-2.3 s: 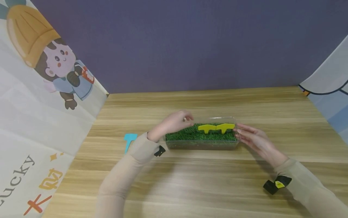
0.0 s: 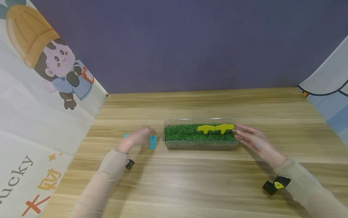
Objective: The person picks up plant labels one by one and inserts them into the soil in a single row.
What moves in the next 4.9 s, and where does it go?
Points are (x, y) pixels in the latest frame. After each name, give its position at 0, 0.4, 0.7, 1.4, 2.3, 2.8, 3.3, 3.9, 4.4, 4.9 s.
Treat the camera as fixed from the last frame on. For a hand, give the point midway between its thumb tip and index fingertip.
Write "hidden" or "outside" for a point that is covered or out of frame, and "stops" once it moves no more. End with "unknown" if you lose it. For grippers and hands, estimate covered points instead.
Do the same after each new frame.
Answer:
blue T-shaped plant label: (152, 142) (152, 142) (152, 142) (152, 142) (153, 141) (152, 136) (150, 129) (154, 123) (164, 123) (173, 123)
left hand: (154, 140) (154, 142) (155, 143) (155, 143) (155, 139) (152, 134) (150, 127) (152, 121) (161, 120) (170, 122)

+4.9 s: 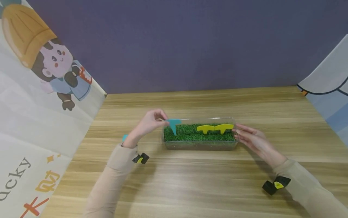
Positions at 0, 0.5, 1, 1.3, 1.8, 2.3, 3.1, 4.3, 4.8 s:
blue T-shaped plant label: (173, 124) (181, 124) (185, 124) (187, 125) (188, 127) stops
left hand: (170, 123) (177, 123) (182, 124) (184, 124) (185, 126) stops

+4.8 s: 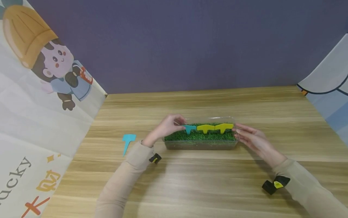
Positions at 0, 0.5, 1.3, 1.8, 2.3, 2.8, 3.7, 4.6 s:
left hand: (187, 126) (184, 126) (168, 123) (155, 125) (143, 129) (136, 132) (132, 137) (130, 140)

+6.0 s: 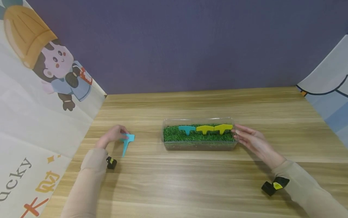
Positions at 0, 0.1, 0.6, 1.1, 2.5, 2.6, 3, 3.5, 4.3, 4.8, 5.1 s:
blue T-shaped plant label: (127, 139) (127, 139) (129, 134) (136, 129) (153, 118) (155, 118) (160, 118) (165, 120) (169, 125) (170, 127) (170, 128)
left hand: (128, 137) (128, 136) (132, 132) (139, 126) (154, 115) (156, 115) (161, 116) (165, 118) (169, 124) (170, 126) (171, 127)

